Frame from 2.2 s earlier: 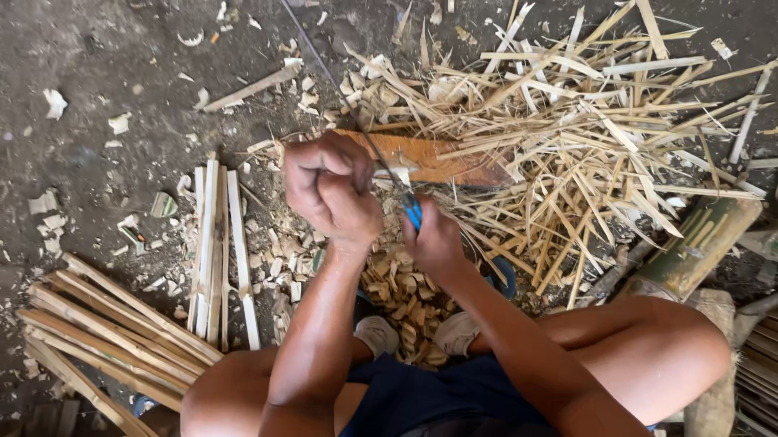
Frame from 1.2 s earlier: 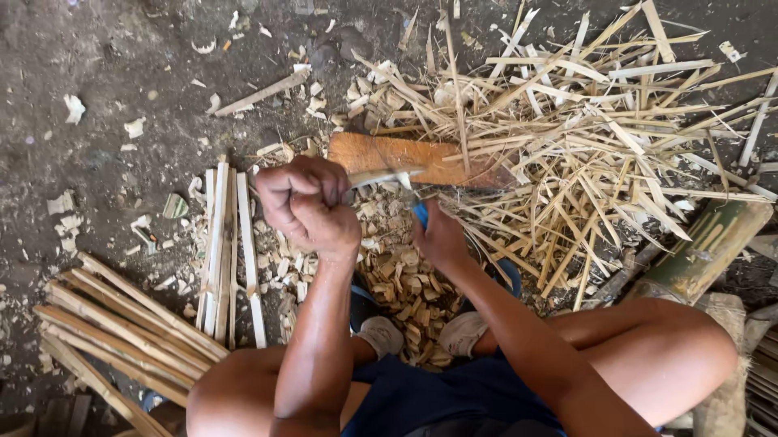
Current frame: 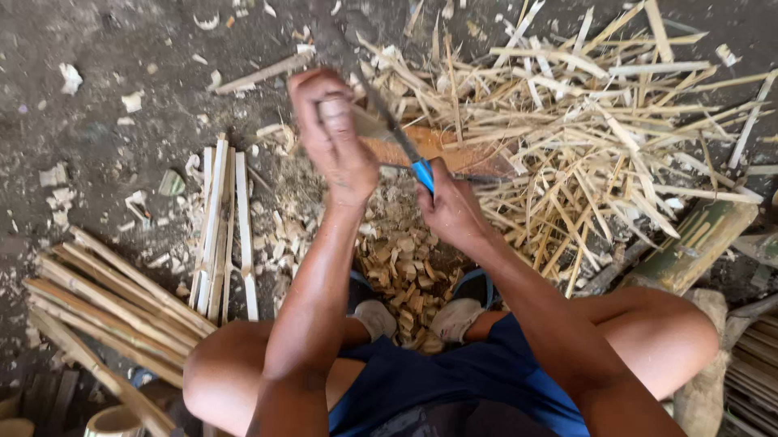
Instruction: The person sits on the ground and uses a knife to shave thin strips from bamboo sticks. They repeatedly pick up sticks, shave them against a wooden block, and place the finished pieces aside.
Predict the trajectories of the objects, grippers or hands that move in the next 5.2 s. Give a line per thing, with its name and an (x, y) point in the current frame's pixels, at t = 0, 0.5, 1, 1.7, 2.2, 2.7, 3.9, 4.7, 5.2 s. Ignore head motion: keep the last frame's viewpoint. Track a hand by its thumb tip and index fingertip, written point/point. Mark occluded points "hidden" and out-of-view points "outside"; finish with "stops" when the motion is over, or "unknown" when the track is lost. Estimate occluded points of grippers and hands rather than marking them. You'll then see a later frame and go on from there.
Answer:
long knife with blue handle: (389, 121) (368, 113) (404, 144) (419, 121) (415, 119) (424, 147) (438, 167) (423, 147) (418, 149)
pale bamboo stick: (368, 126) (353, 128) (361, 122) (375, 141) (366, 75) (358, 44) hidden hidden (384, 130)
left hand: (337, 115)/(350, 99) (300, 106)/(321, 95) (292, 107)/(312, 93) (314, 99)/(344, 96) (368, 77)/(371, 51) (367, 63)/(372, 41) (391, 46)/(373, 11) (368, 40)/(381, 20) (364, 88)/(385, 90)
right hand: (423, 191)/(427, 178) (414, 190)/(417, 184) (427, 201)/(436, 182) (449, 210)/(456, 193) (434, 188)/(441, 177) (438, 190)/(444, 183) (438, 178)/(446, 165) (438, 194)/(443, 183) (437, 216)/(447, 203)

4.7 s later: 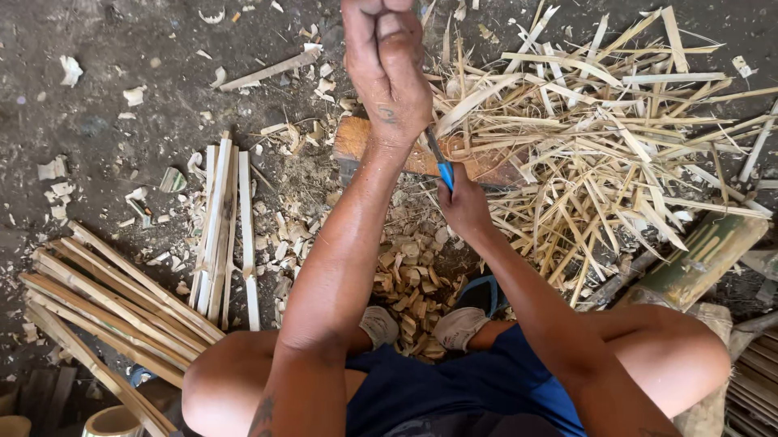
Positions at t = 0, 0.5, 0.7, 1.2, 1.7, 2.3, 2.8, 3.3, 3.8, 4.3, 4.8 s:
long knife with blue handle: (434, 146) (429, 147) (403, 126) (425, 140) (546, 149) (459, 162) (437, 145) (413, 139) (422, 152) (440, 143) (403, 134)
pale bamboo stick: hidden (399, 124) (390, 130) (394, 115) (333, 67) (394, 76) (392, 124) (396, 139) (395, 141) (388, 130) (389, 127)
left hand: (389, 33)/(402, 15) (382, 81)/(403, 84) (359, 88)/(380, 94) (355, 56)/(372, 60) (401, 122)/(396, 104) (425, 109)/(416, 105) (361, 88)/(369, 87) (358, 135)/(365, 125) (361, 134)/(363, 131) (347, 115)/(334, 98) (348, 123)/(337, 104)
right hand: (446, 194)/(452, 182) (445, 215)/(455, 203) (426, 198)/(430, 184) (439, 206)/(449, 194) (523, 205)/(532, 205) (467, 221)/(471, 224) (453, 214)/(460, 209) (435, 199)/(441, 182) (445, 205)/(454, 187) (448, 205)/(458, 193) (427, 189)/(435, 175)

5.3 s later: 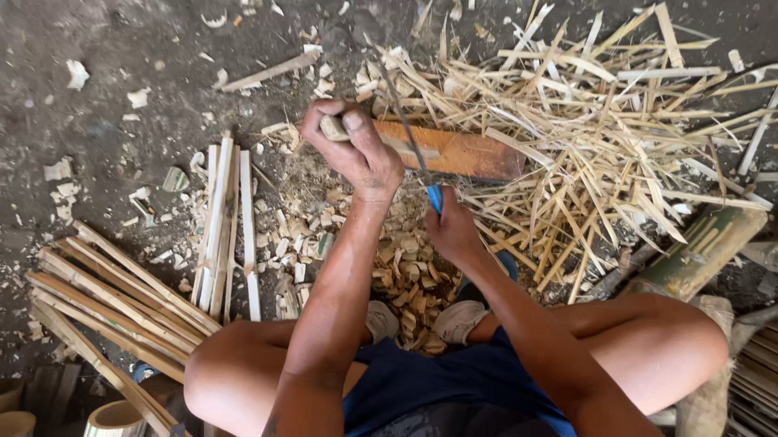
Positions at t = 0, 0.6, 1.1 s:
long knife with blue handle: (411, 140) (436, 154) (414, 144)
pale bamboo stick: (384, 141) (378, 140) (351, 91)
left hand: (345, 125)/(338, 109) (340, 136)/(345, 105) (379, 85)/(366, 79)
right hand: (434, 211)/(439, 200) (447, 208)/(457, 198) (429, 200)/(435, 182)

